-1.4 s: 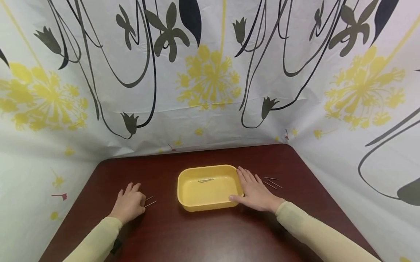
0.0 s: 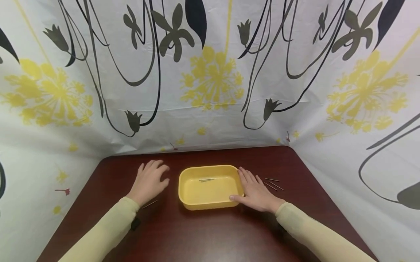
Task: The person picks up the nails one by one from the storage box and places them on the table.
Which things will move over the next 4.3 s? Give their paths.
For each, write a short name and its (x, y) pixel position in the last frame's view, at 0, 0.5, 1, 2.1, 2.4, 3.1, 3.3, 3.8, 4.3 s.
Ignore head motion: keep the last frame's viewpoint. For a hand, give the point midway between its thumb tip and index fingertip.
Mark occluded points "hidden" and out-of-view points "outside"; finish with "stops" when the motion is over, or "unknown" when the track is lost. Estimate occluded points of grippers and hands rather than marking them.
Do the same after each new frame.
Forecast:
thin metal nail: (208, 180) (208, 180) (208, 180) hidden hidden (211, 179) (210, 180) (199, 192) (198, 193)
left hand: (172, 175) (193, 163) (208, 165) (212, 175) (212, 176) (207, 179) stops

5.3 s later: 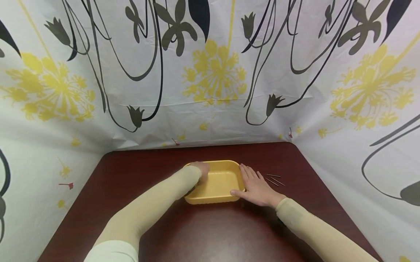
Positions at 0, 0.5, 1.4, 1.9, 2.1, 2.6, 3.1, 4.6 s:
thin metal nail: hidden hidden (201, 183) (199, 180) (195, 178) (184, 171) (164, 172) (153, 204)
left hand: (204, 180) (206, 177) (213, 177) (207, 173) (205, 171) (193, 165) (170, 165) (159, 194)

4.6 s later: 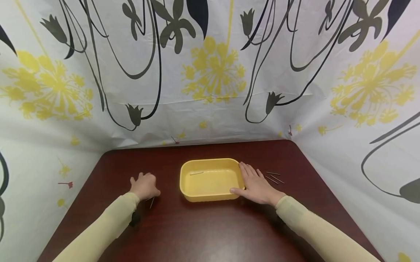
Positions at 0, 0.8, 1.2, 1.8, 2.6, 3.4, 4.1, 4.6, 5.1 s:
left hand: (158, 193) (158, 190) (158, 181) (161, 166) (188, 148) (209, 165) (201, 176) stops

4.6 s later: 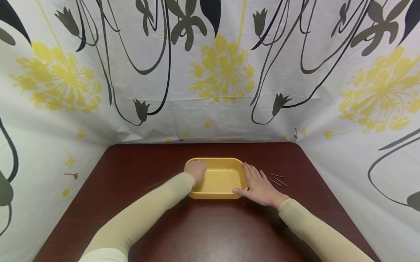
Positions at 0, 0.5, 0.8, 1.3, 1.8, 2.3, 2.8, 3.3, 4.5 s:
thin metal nail: hidden hidden hidden (210, 175) (213, 175) (211, 172) (201, 172) (181, 172) (163, 193)
left hand: (205, 173) (206, 173) (205, 174) (210, 177) (211, 180) (207, 178) (197, 177) (179, 178) (162, 198)

